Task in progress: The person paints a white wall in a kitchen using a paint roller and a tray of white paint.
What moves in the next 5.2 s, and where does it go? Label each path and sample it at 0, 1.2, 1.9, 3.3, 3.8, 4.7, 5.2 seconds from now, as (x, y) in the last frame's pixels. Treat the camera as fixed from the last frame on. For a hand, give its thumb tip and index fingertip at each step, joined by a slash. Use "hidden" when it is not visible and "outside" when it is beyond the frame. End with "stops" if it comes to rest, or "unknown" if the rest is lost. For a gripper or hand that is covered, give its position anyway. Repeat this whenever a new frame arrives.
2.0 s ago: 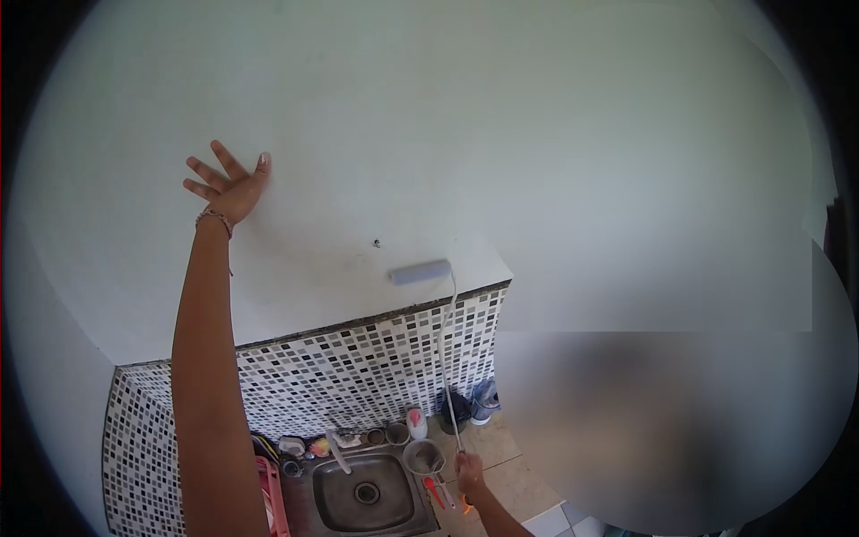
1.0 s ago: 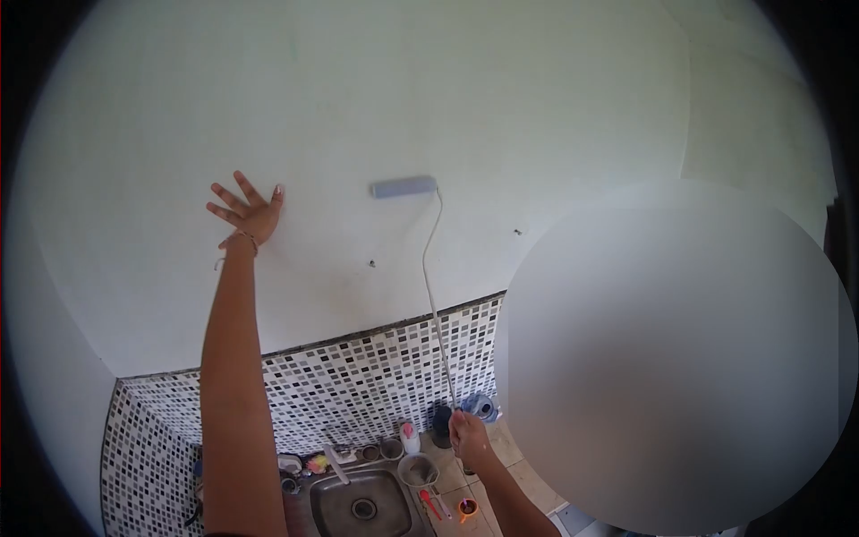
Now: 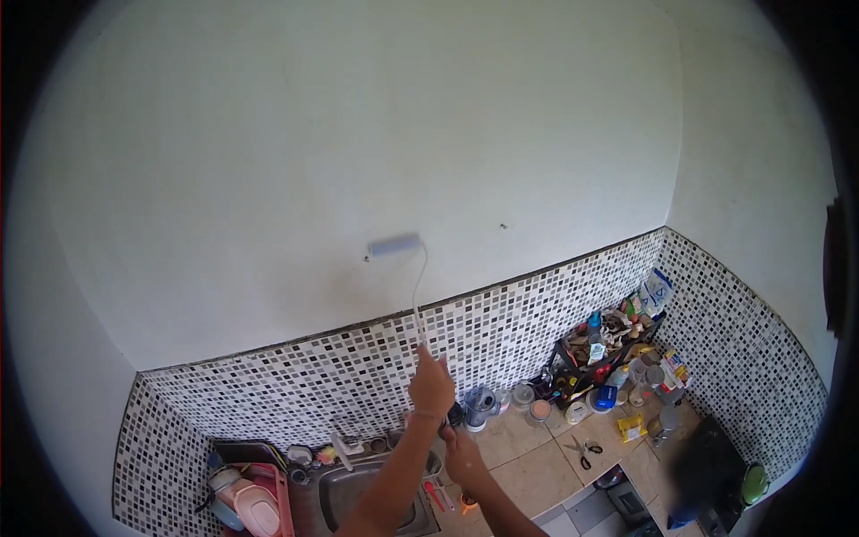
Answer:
long-handled paint roller: (420, 329) (409, 250) (410, 252) (417, 316) (423, 317) (414, 323) (403, 324)
left hand: (444, 356)/(419, 342) (437, 284)/(410, 270) (432, 293)/(406, 268) (432, 354)/(410, 330) (435, 332)/(429, 325) (424, 346)/(419, 332) (412, 347)/(403, 337)
right hand: (447, 425)/(449, 436) (436, 365)/(436, 376) (439, 361)/(439, 366) (438, 407)/(440, 412) (468, 456)/(460, 434) (589, 426)/(552, 393) (591, 484)/(563, 393)

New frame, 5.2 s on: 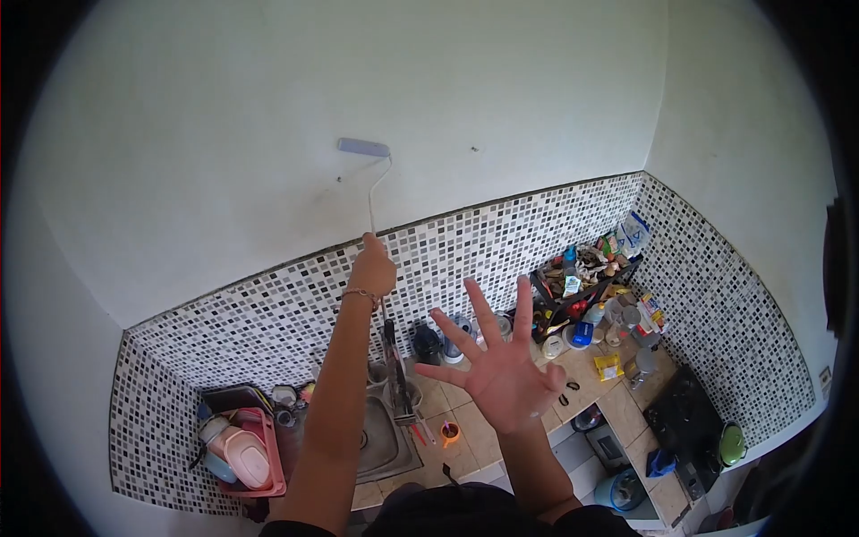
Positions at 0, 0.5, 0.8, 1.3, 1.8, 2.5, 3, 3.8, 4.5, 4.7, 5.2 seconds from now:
long-handled paint roller: (373, 235) (373, 236) (374, 236) (376, 236) (379, 236) (348, 53) (356, 100) (327, 55) (309, 61) outside (334, 25)
left hand: (382, 257)/(374, 248) (385, 262)/(368, 246) (387, 263)/(371, 249) (388, 263)/(371, 248) (402, 249)/(392, 250) (374, 265)/(358, 268) (344, 303)/(328, 300) (305, 331)/(308, 334) (237, 206)/(228, 171) (229, 186)/(229, 147) (228, 184)/(230, 147)
right hand: (560, 370)/(525, 278) (505, 411)/(546, 276) (502, 414)/(550, 276) (463, 387)/(488, 309) (405, 367)/(413, 336) (394, 165)/(401, 121) (399, 211)/(406, 173) (379, 153)/(383, 111) (368, 128)/(364, 93) (363, 25)/(363, 4) (386, 60)/(387, 38)

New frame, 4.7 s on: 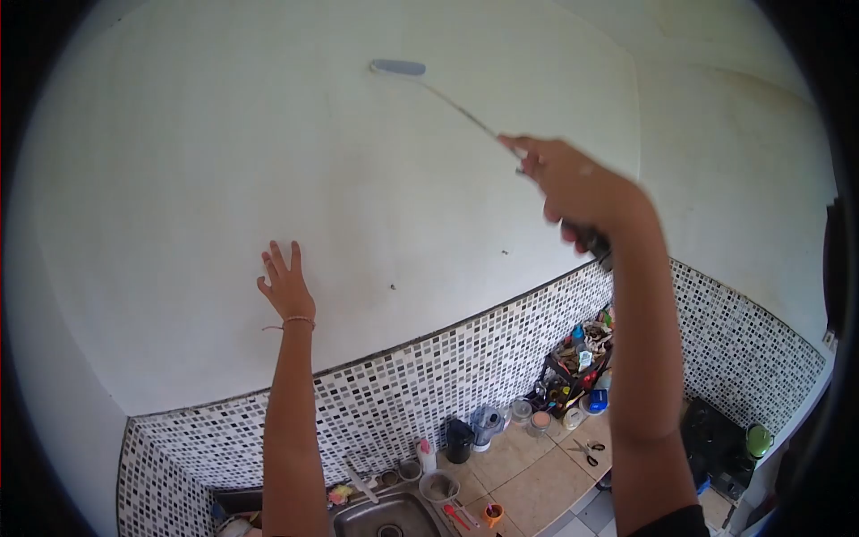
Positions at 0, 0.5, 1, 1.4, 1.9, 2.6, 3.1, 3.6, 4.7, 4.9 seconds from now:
long-handled paint roller: (472, 118) (479, 153) (469, 117) (452, 37) (484, 82) (447, 30) (418, 5) (425, 165) (435, 88) (423, 30)
right hand: (539, 171)/(516, 143) (544, 200)/(526, 176) (538, 151)/(521, 128) (507, 63)/(493, 50) (573, 119)/(549, 93) (517, 82)/(482, 37) (459, 54)/(442, 18) (458, 274)/(451, 215) (455, 157)/(456, 120) (440, 81)/(436, 48)

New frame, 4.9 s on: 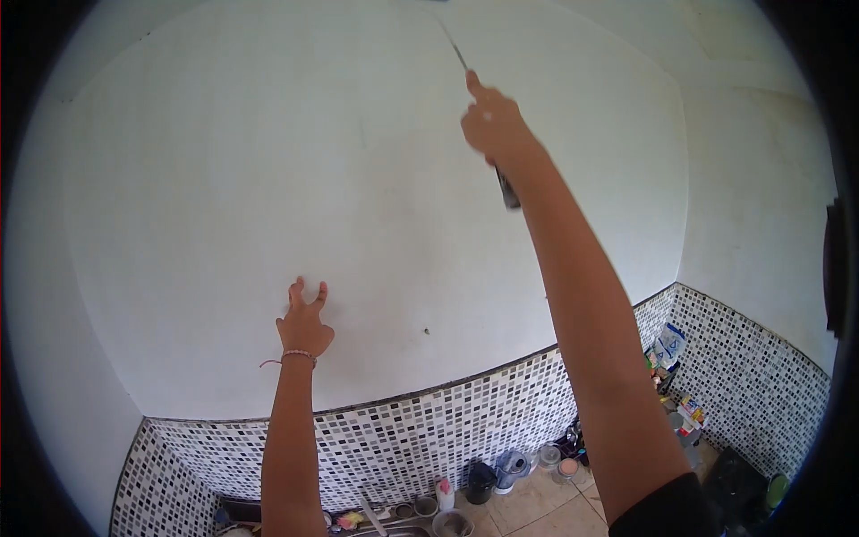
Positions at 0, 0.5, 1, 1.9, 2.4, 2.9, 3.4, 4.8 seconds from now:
long-handled paint roller: (458, 52) (465, 25) (462, 52) (478, 336) (482, 406) (480, 415) (487, 453) (449, 441)
left hand: (316, 332)/(323, 290) (322, 326)/(324, 288) (322, 323)/(323, 286) (344, 406)/(347, 383) (361, 517)/(363, 498) outside outside (447, 438)/(459, 446)
right hand: (479, 112)/(474, 73) (512, 62)/(505, 50) (497, 107)/(491, 81) (507, 447)/(509, 402) (510, 490)/(509, 456) (502, 496)/(503, 465) (511, 526)/(514, 501) (479, 521)/(470, 519)

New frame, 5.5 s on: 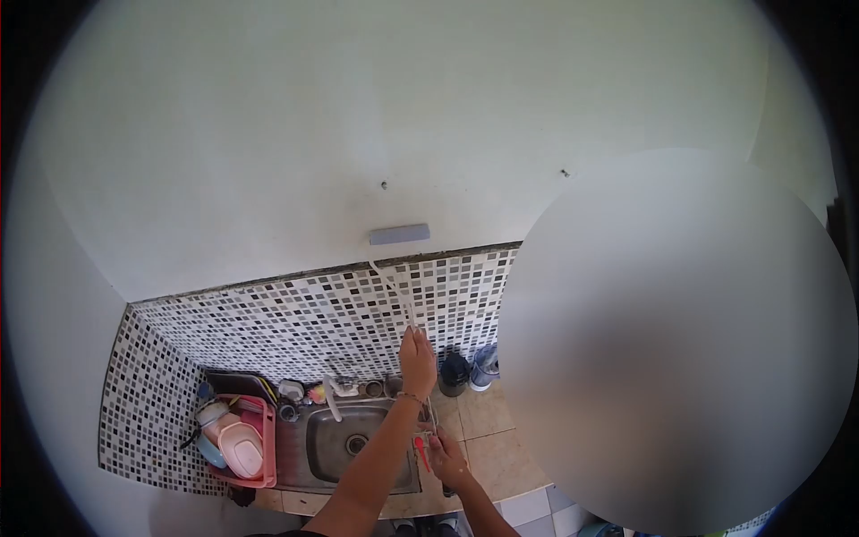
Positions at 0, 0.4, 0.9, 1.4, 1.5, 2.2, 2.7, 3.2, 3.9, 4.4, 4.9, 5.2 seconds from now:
long-handled paint roller: (413, 329) (415, 330) (411, 335) (414, 332) (415, 333) (371, 348) (367, 315) (375, 326) (380, 340) (377, 337) (381, 329) (385, 319)
left hand: (417, 325)/(427, 334) (420, 325)/(428, 336) (418, 332)/(423, 339) (420, 328)/(423, 333) (420, 330)/(424, 337) (379, 349)/(382, 354) (373, 320)/(374, 323) (380, 326)/(382, 330) (386, 339)/(388, 344) (383, 338)/(384, 343) (385, 319)/(389, 328) (392, 315)/(399, 324)
right hand: (431, 433)/(421, 424) (433, 435)/(424, 428) (429, 441)/(419, 433) (430, 438)/(420, 431) (431, 442)/(419, 438) (392, 458)/(387, 458) (381, 432)/(372, 435) (391, 436)/(384, 440) (395, 444)/(390, 451) (389, 446)/(381, 454) (398, 444)/(393, 451) (407, 445)/(403, 445)

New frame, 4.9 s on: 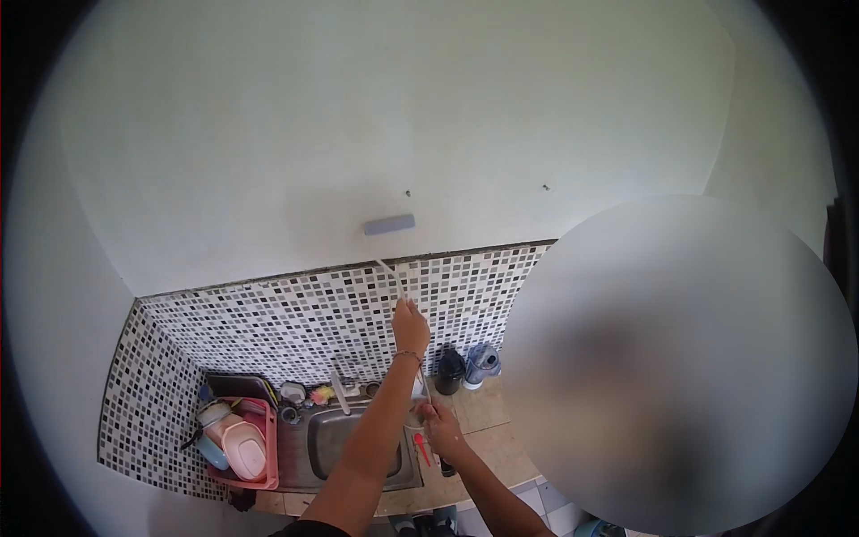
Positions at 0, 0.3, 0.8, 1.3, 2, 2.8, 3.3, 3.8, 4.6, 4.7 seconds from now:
long-handled paint roller: (407, 306) (409, 299) (395, 263) (393, 268) (387, 248) (426, 364) (497, 475) (567, 517) outside outside
left hand: (410, 299)/(411, 308) (413, 298)/(417, 306) (401, 262)/(404, 275) (399, 273)/(400, 280) (394, 250)/(395, 261) (431, 365)/(435, 377) (507, 476)/(505, 485) (571, 509)/(571, 511) (546, 477)/(550, 469) (547, 474)/(552, 464)
right hand: (423, 405)/(417, 414) (432, 403)/(426, 407) (421, 379)/(414, 383) (413, 382)/(407, 392) (403, 369)/(396, 379) (424, 460)/(425, 459) outside outside outside outside

